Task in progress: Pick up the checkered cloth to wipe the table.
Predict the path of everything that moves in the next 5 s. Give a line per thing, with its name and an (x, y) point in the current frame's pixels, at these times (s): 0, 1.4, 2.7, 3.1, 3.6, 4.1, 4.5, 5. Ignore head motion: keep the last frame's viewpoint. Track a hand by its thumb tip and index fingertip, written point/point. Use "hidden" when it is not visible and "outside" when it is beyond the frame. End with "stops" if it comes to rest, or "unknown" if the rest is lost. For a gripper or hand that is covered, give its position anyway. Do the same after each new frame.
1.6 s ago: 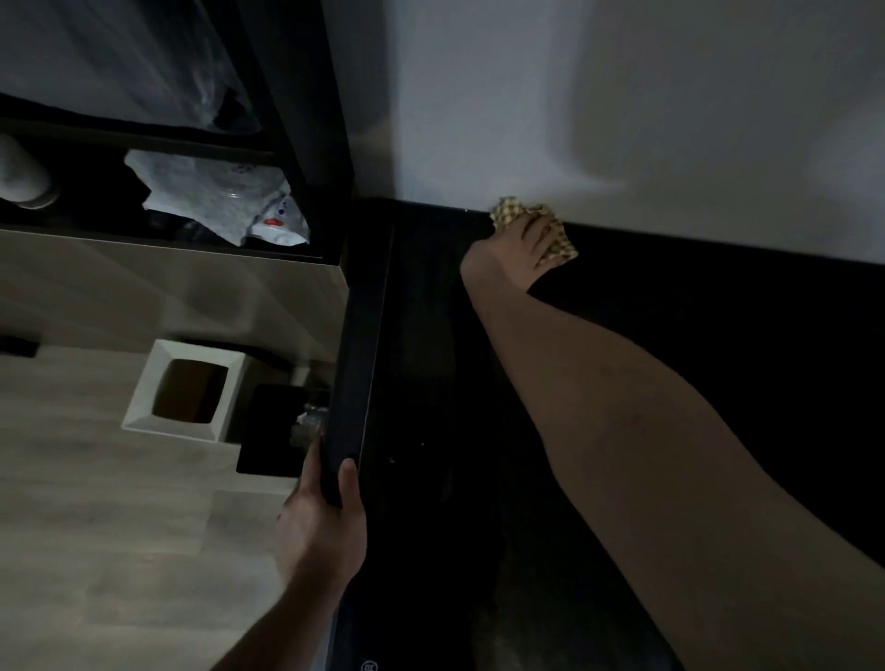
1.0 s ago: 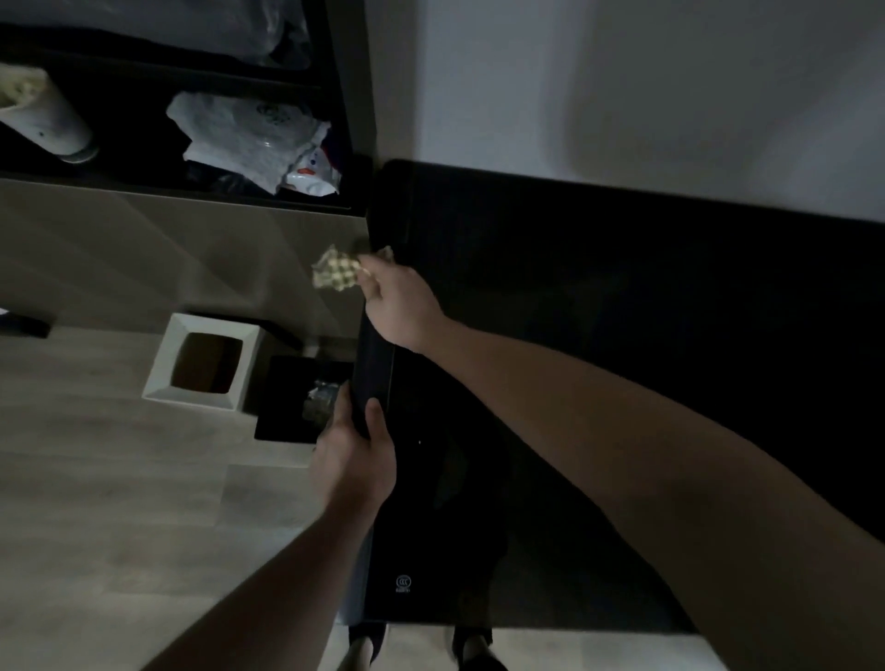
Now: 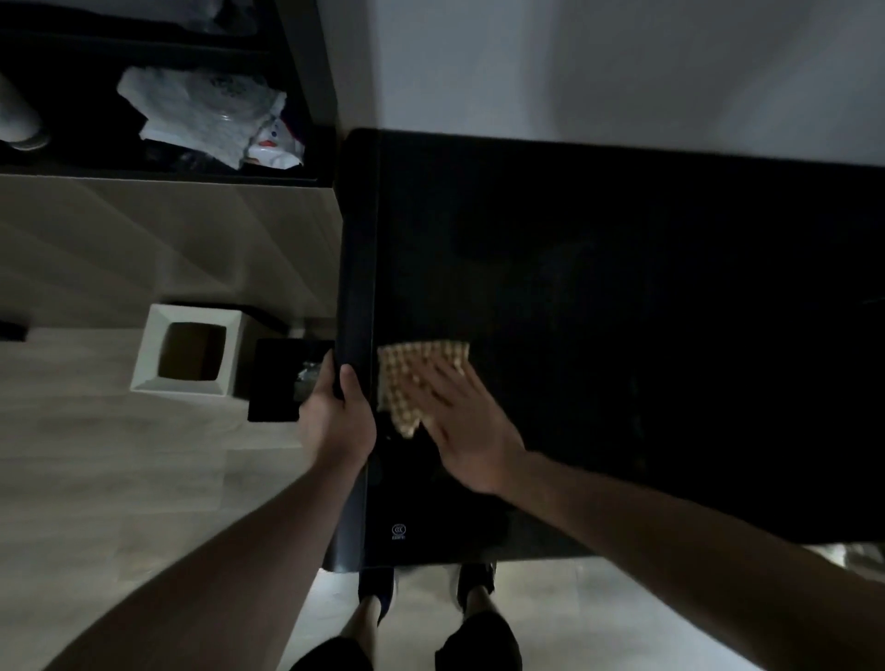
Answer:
yellow checkered cloth: (419, 380) (504, 298) (552, 201) (559, 500) (634, 249) (611, 210) (608, 513) (675, 210)
left hand: (343, 364)/(329, 347) (348, 366)/(325, 344) (360, 369)/(329, 343) (365, 371)/(333, 350) stops
right hand: (429, 414)/(405, 372) (490, 329)/(486, 292) (542, 223)/(541, 196) (573, 531)/(550, 487) (650, 281)/(637, 245) (601, 242)/(590, 210) (619, 547)/(596, 504) (677, 233)/(666, 206)

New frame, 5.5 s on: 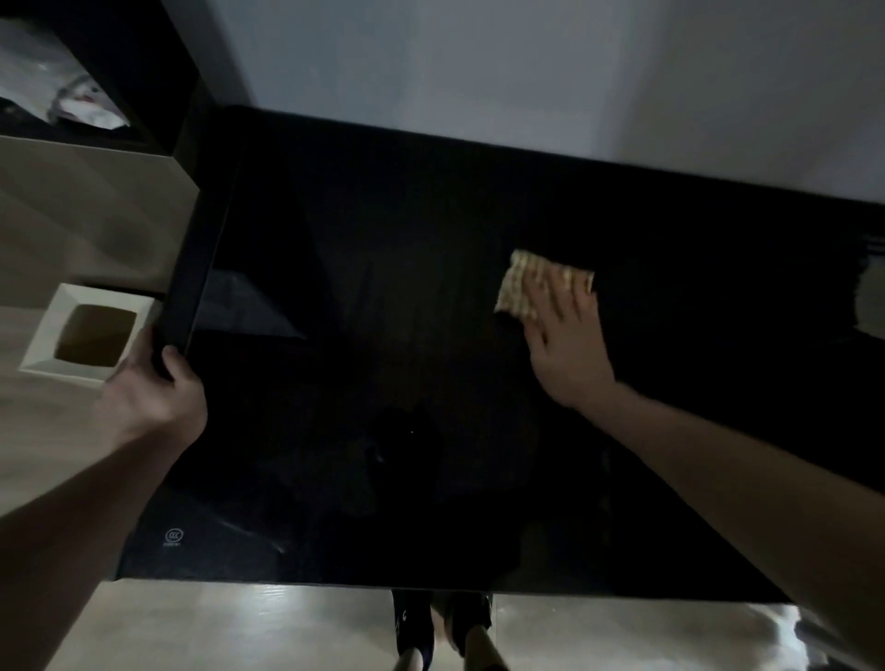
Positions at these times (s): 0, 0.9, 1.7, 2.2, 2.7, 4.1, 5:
yellow checkered cloth: (542, 288) (610, 184) (606, 433) (666, 463) (658, 225) (754, 217) (726, 558)
right hand: (534, 323)/(533, 282) (604, 210)/(609, 183) (608, 466)/(601, 414) (697, 487)/(683, 436) (670, 228)/(662, 199) (783, 247)/(773, 211) (738, 581)/(724, 533)

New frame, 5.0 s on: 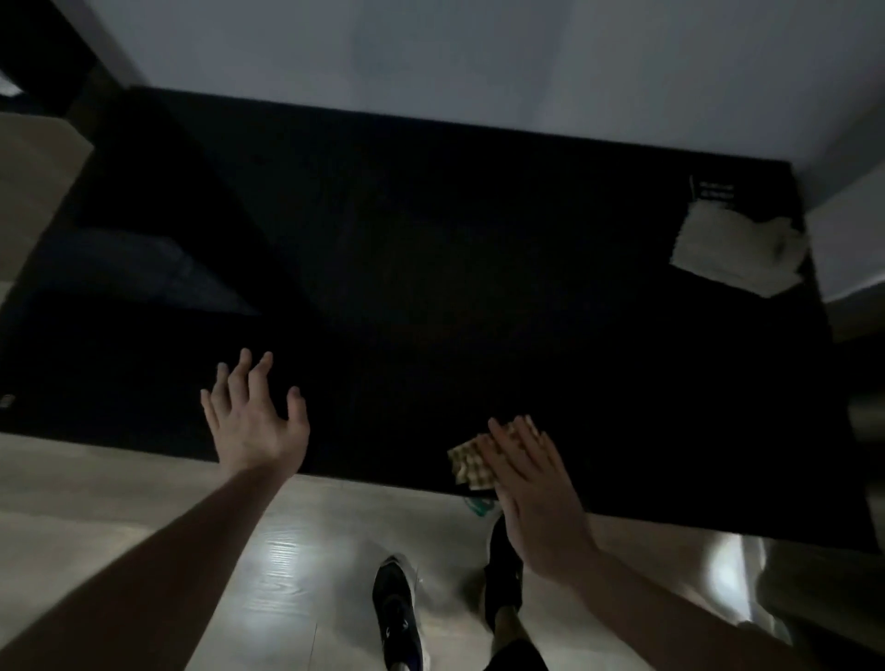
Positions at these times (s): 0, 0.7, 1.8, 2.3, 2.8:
yellow checkered cloth: (488, 459) (579, 162) (582, 310) (621, 177) (623, 353)
left hand: (293, 392)/(263, 358) (310, 380)/(266, 356) stops
right hand: (505, 485)/(482, 433) (596, 166)/(594, 139) (620, 312)/(610, 282) (625, 201)/(616, 173) (625, 388)/(613, 346)

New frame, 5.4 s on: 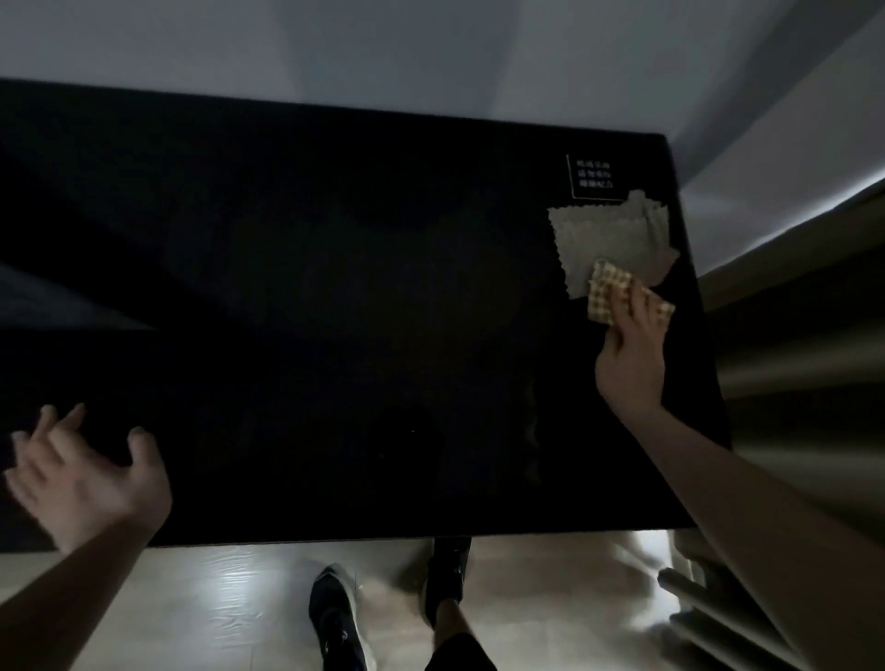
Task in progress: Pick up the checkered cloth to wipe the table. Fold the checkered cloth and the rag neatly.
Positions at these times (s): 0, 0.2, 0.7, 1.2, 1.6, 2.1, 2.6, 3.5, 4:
yellow checkered cloth: (626, 297) (604, 352) (564, 509) (626, 469) (673, 426) (707, 383) (731, 284) (650, 204) (616, 141)
left hand: (134, 431)/(70, 408) (131, 437)/(76, 418) (168, 456)/(113, 420) (466, 508)/(457, 463) (711, 446)/(616, 390) (737, 386)/(710, 357) (686, 233)/(690, 255) (640, 186)/(638, 175) (582, 228)/(538, 213)
right hand: (619, 334)/(617, 292) (597, 395)/(588, 355) (578, 565)/(559, 513) (698, 494)/(671, 457) (749, 428)/(725, 406) (805, 372)/(757, 346) (791, 263)/(778, 241) (689, 196)/(675, 190) (648, 229)/(664, 210)

